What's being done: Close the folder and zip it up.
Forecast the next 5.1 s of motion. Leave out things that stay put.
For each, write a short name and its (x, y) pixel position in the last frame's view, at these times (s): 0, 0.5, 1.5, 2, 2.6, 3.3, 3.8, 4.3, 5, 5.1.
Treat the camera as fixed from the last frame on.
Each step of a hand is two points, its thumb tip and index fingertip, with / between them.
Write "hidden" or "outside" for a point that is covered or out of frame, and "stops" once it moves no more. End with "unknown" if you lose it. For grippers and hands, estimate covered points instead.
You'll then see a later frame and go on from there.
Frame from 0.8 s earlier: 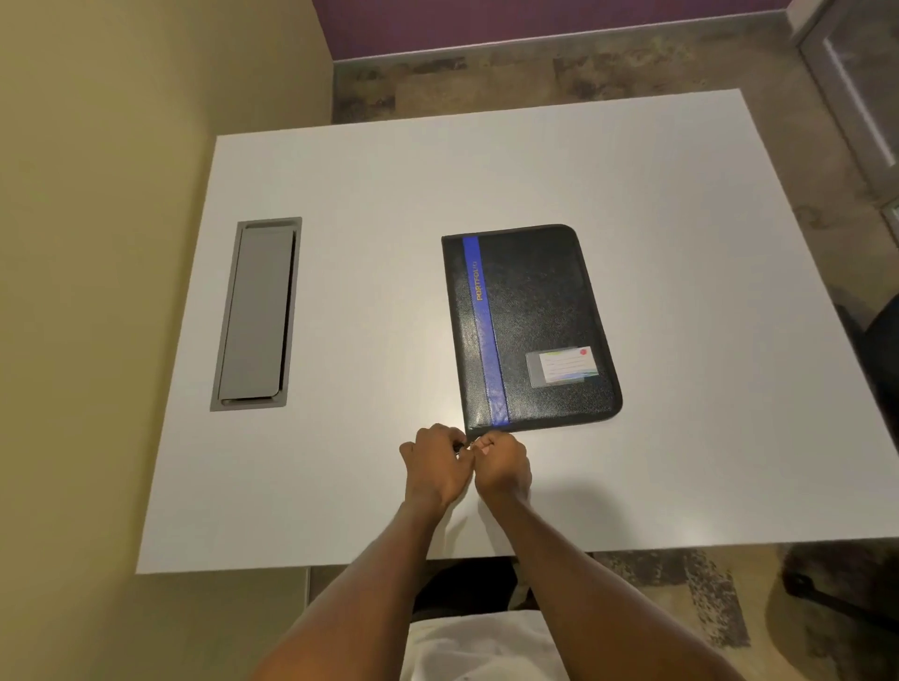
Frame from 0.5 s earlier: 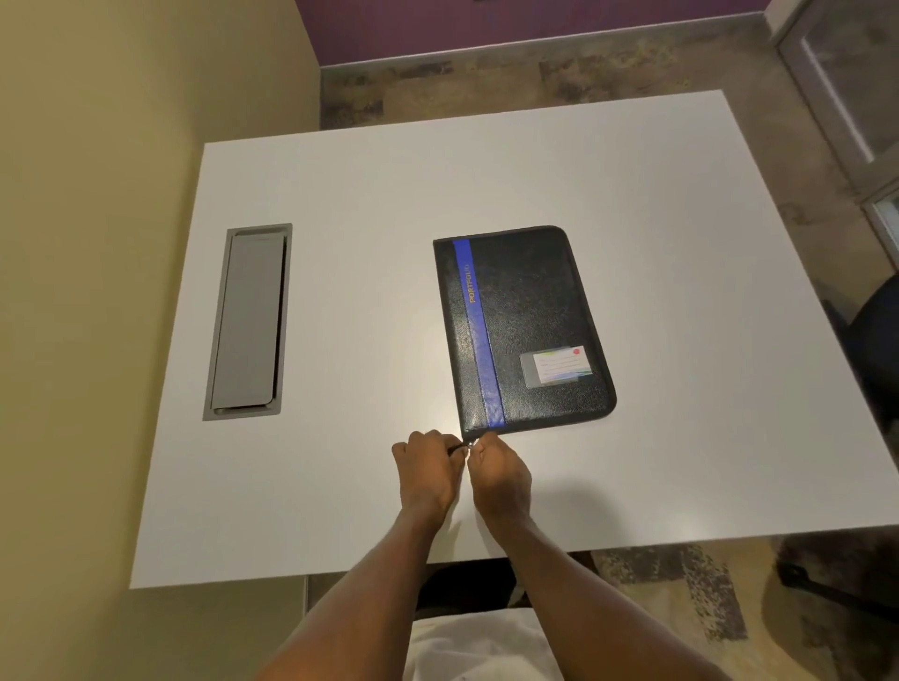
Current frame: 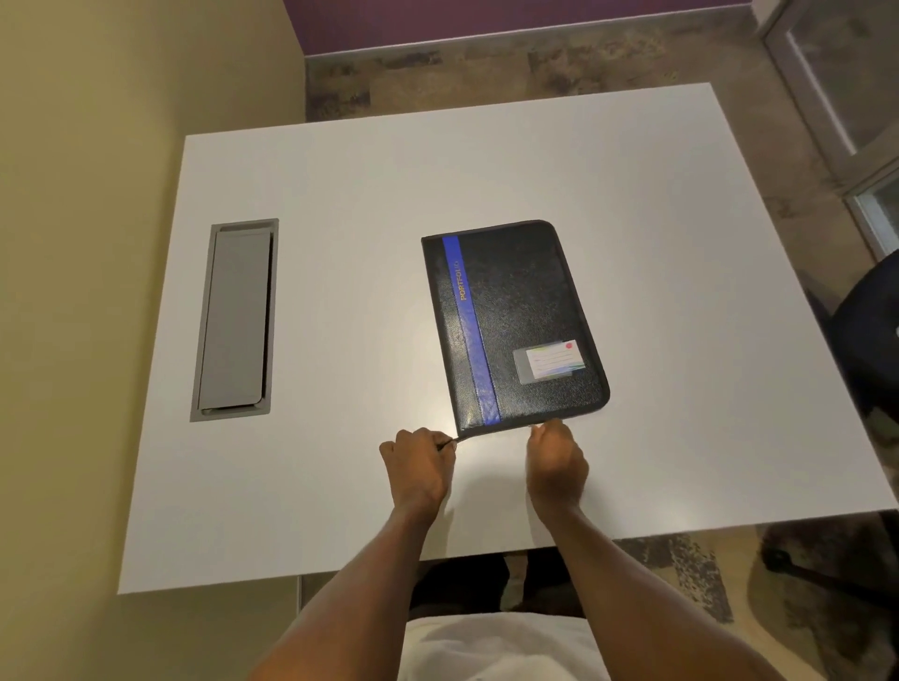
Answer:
black portfolio folder with blue stripe: (513, 326) (515, 320) (518, 323) (519, 323) (514, 311) (522, 312) (525, 315) (524, 315) (524, 311) (524, 307)
left hand: (443, 438)/(448, 452) (535, 436)/(526, 374) (560, 424)/(579, 364) (556, 424)/(574, 367) (570, 382)/(562, 334) (566, 232)/(513, 217) (552, 230)/(523, 214) (555, 229)/(529, 221) (548, 229)/(522, 212) (524, 232)/(495, 212)
right hand: (540, 431)/(548, 441) (581, 423)/(578, 439) (624, 370)/(625, 374) (598, 298)/(601, 303) (582, 277)/(587, 285) (598, 285)/(602, 293) (588, 244)/(592, 248) (550, 210)/(550, 209) (521, 212)/(522, 211) (519, 213)/(520, 209)

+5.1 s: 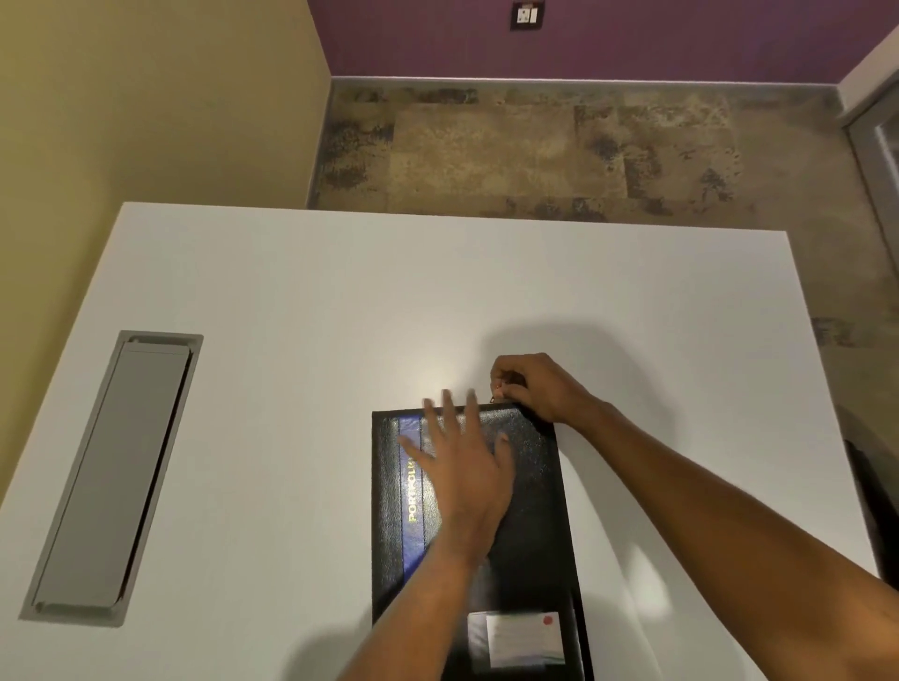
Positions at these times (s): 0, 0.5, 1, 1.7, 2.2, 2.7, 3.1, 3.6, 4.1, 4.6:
black portfolio folder with blue stripe: (478, 550) (463, 550) (478, 548) (477, 559) (474, 576) (478, 566) (451, 558) (331, 436) (294, 372) (294, 371)
left hand: (498, 431)/(466, 390) (412, 427)/(377, 406) (423, 431)/(396, 395) (420, 486)/(408, 435) (407, 603)/(377, 543) (419, 604)/(380, 573) (377, 582)/(353, 557) (255, 461)/(238, 434) (236, 393)/(224, 374) (237, 402)/(222, 389)
right hand: (499, 392)/(501, 391) (467, 397)/(462, 402) (414, 394)/(406, 397) (485, 475)/(499, 417) (526, 611)/(569, 556) (527, 622)/(576, 586) (501, 603)/(554, 565) (377, 462)/(427, 429) (340, 398)/(378, 372) (352, 407)/(380, 372)

